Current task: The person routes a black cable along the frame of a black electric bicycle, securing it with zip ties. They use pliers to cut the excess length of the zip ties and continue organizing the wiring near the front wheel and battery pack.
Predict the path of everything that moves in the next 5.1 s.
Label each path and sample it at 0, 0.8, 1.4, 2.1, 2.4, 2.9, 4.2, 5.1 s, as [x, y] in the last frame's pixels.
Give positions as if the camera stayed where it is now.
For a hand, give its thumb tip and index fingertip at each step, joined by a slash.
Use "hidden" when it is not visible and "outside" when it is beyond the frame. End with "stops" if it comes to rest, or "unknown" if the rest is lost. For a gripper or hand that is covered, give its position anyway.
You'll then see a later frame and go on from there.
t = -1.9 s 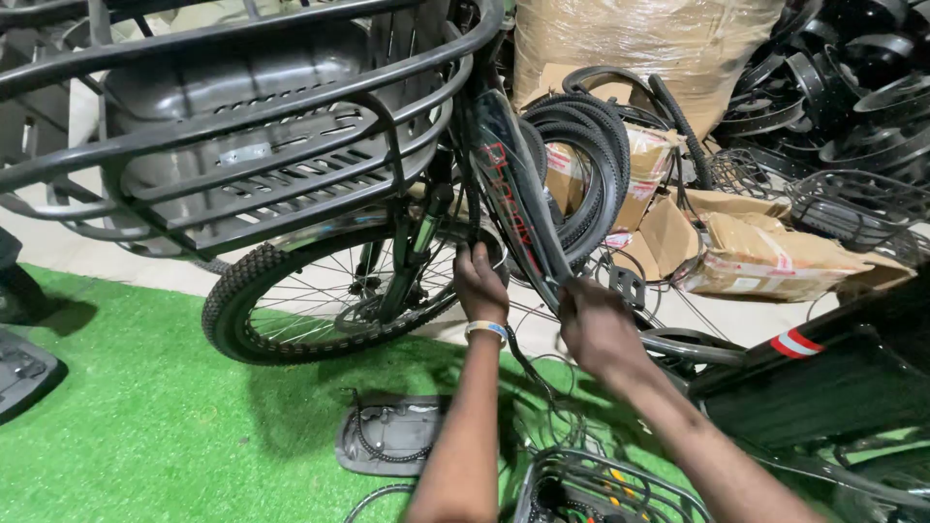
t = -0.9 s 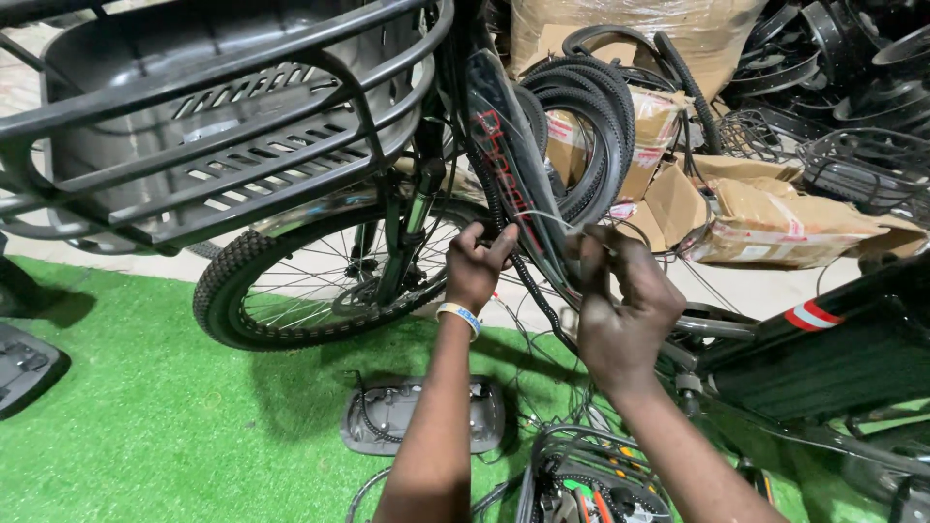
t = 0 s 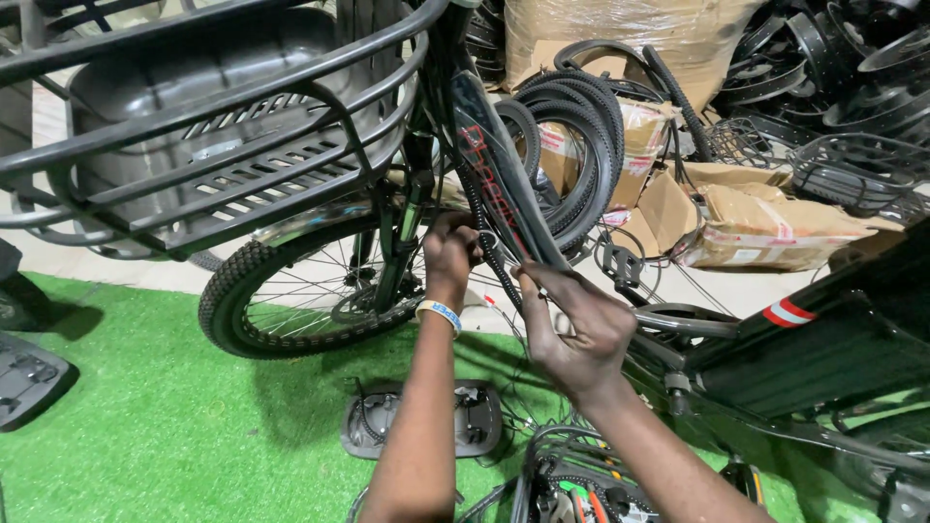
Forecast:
white zip tie: [511, 240] [484, 251] [479, 259] [481, 267] [483, 248] [481, 250] [481, 241] [471, 257]
left hand: [473, 231]/[472, 217] [484, 227]/[486, 233] [491, 237]/[488, 230] [491, 224]/[488, 220] [467, 218]/[473, 207] [471, 231]/[480, 228] [464, 236]/[465, 248] [443, 254]/[454, 258]
right hand: [527, 276]/[516, 276] [492, 311]/[478, 311] [476, 321]/[465, 317] [482, 313]/[474, 306] [510, 271]/[503, 267] [504, 262]/[502, 264] [493, 236]/[488, 221] [485, 240]/[487, 231]

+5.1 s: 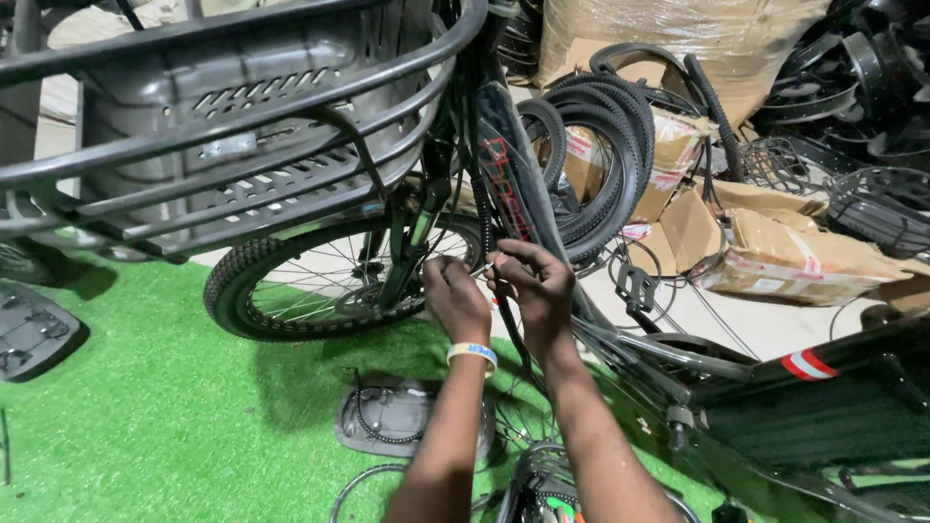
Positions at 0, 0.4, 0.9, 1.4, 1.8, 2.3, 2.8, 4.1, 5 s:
black spiral-wrapped cable: [501, 298] [495, 285] [491, 276] [494, 275] [495, 279] [493, 284] [494, 267] [490, 238] [492, 237]
white zip tie: [481, 269] [489, 272] [497, 273] [497, 277] [505, 295] [504, 288] [500, 265] [494, 249] [489, 258]
left hand: [453, 262]/[464, 266] [466, 242]/[470, 227] [474, 236]/[482, 227] [479, 237]/[480, 227] [473, 235]/[477, 231] [482, 243]/[482, 241] [480, 247]/[489, 230] [486, 235]/[486, 257] [485, 242]/[485, 250]
right hand: [496, 257]/[500, 245] [503, 256]/[506, 244] [504, 271]/[502, 272] [512, 323]/[506, 328] [526, 330]/[523, 335] [528, 300]/[518, 301] [508, 252]/[498, 256] [495, 254]/[487, 259] [483, 270]/[489, 262]

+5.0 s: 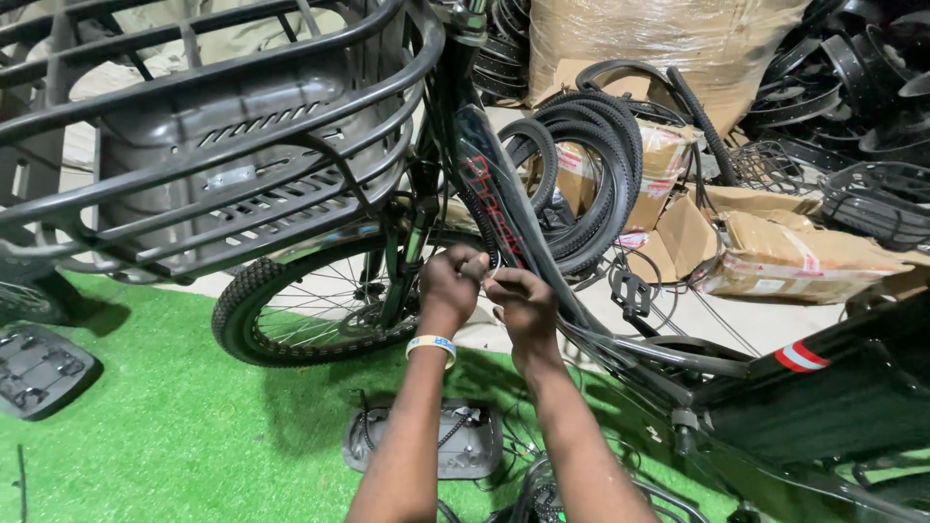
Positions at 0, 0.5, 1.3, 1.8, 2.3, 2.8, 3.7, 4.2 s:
right hand: [483, 284]/[489, 277] [499, 262]/[503, 256] [484, 279]/[487, 277] [485, 281]/[488, 279] [489, 272]/[487, 273] [488, 278]/[489, 277] [486, 275]/[486, 274] [493, 271]/[491, 272]

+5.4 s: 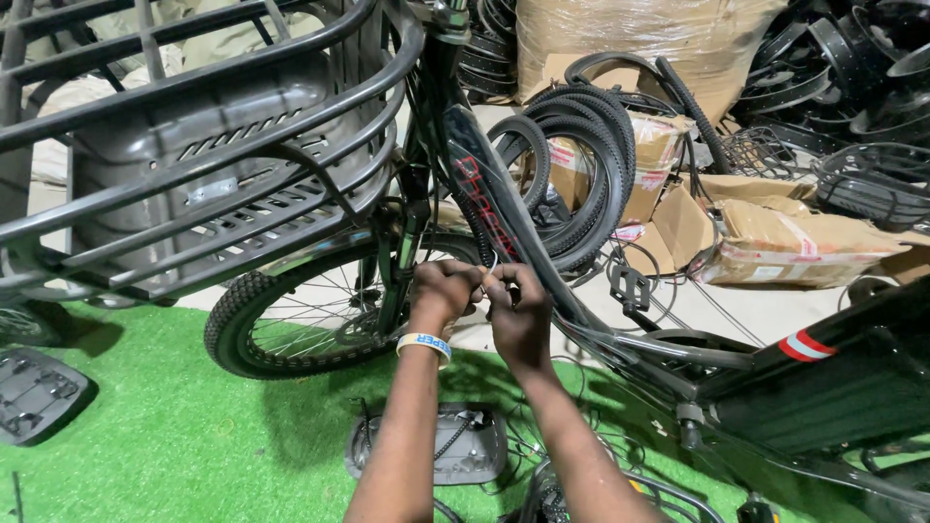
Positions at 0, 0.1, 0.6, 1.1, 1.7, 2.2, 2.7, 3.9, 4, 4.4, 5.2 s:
black spiral-wrapped cable: [487, 256] [487, 256] [484, 262] [482, 261] [490, 269] [495, 281] [502, 274] [496, 273] [497, 277] [493, 274] [495, 265]
left hand: [476, 278]/[484, 279] [479, 274]/[486, 275] [476, 300]/[481, 298] [463, 285]/[473, 295] [461, 301]/[466, 300] [453, 290]/[447, 268] [482, 272]/[498, 267] [476, 270]/[469, 253] [474, 272]/[467, 261] [468, 267]/[479, 268] [470, 268]/[475, 271]
right hand: [492, 271]/[491, 277] [491, 269]/[494, 277] [482, 277]/[481, 279] [476, 274]/[478, 273] [468, 279]/[463, 272] [455, 276]/[451, 273] [489, 274]/[488, 271] [455, 310]/[452, 302] [461, 322]/[457, 314] [483, 284]/[470, 286] [494, 272]/[499, 281]

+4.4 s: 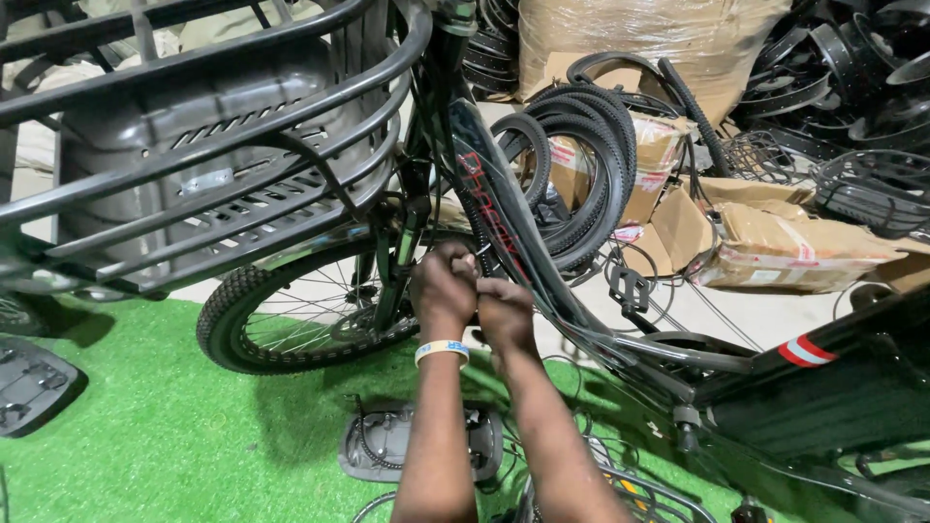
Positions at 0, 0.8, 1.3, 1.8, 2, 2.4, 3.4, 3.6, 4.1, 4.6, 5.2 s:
black spiral-wrapped cable: [491, 267] [494, 258] [487, 261] [489, 261] [490, 262] [496, 275] [494, 267] [498, 266] [509, 266] [509, 270] [505, 274]
white zip tie: [481, 251] [487, 257] [475, 268] [464, 269] [455, 273] [462, 266] [483, 243] [487, 241] [490, 234] hidden hidden
left hand: [466, 259]/[477, 261] [469, 260]/[474, 263] [454, 281]/[463, 283] [469, 298]/[457, 289] [451, 297]/[450, 290] [455, 294]/[459, 287] [467, 244]/[461, 237] [475, 239]/[471, 235] [473, 233]/[479, 226] [483, 217]/[489, 247] [477, 220]/[485, 251]
right hand: [480, 278]/[468, 279] [492, 265]/[498, 275] [481, 267]/[479, 281] [463, 253]/[455, 255] [465, 248]/[456, 245] [478, 251]/[464, 250] [472, 264]/[474, 260] [471, 266]/[472, 261] [547, 297]/[546, 293] [520, 297]/[514, 294] [490, 287]/[481, 285]

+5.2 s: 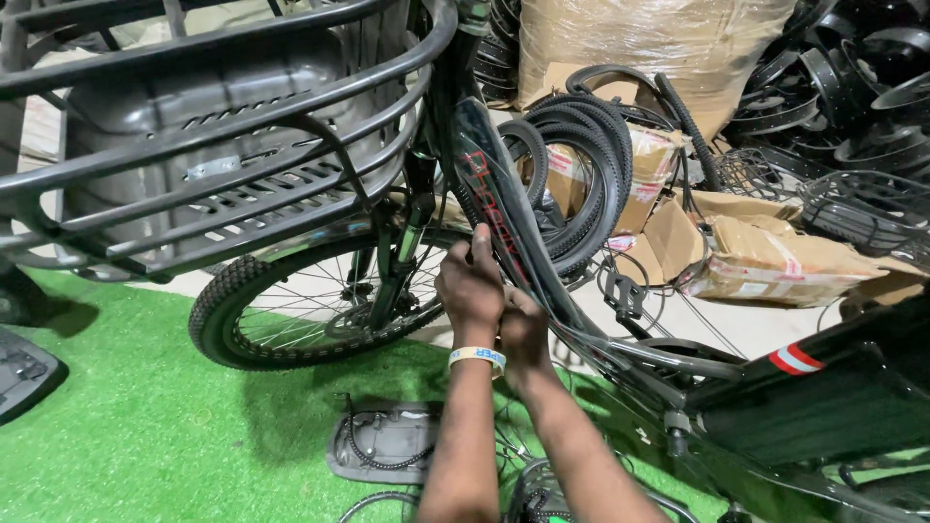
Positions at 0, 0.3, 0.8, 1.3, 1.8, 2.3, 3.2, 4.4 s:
black spiral-wrapped cable: [506, 283] [496, 275] [518, 296] [528, 307] [522, 300] [514, 289] [516, 288] [530, 307]
left hand: [481, 229]/[487, 259] [472, 241]/[480, 264] [501, 248]/[503, 284] [494, 271]/[498, 279] [486, 271]/[483, 262] [494, 262]/[486, 242] [484, 259]/[485, 251] [569, 302]/[542, 296]
right hand: [489, 295]/[481, 293] [507, 277]/[511, 291] [541, 323]/[529, 338] [541, 327]/[547, 326] [561, 309]/[544, 314] [566, 308]/[550, 306] [542, 315]/[539, 318] [563, 349]/[564, 347]

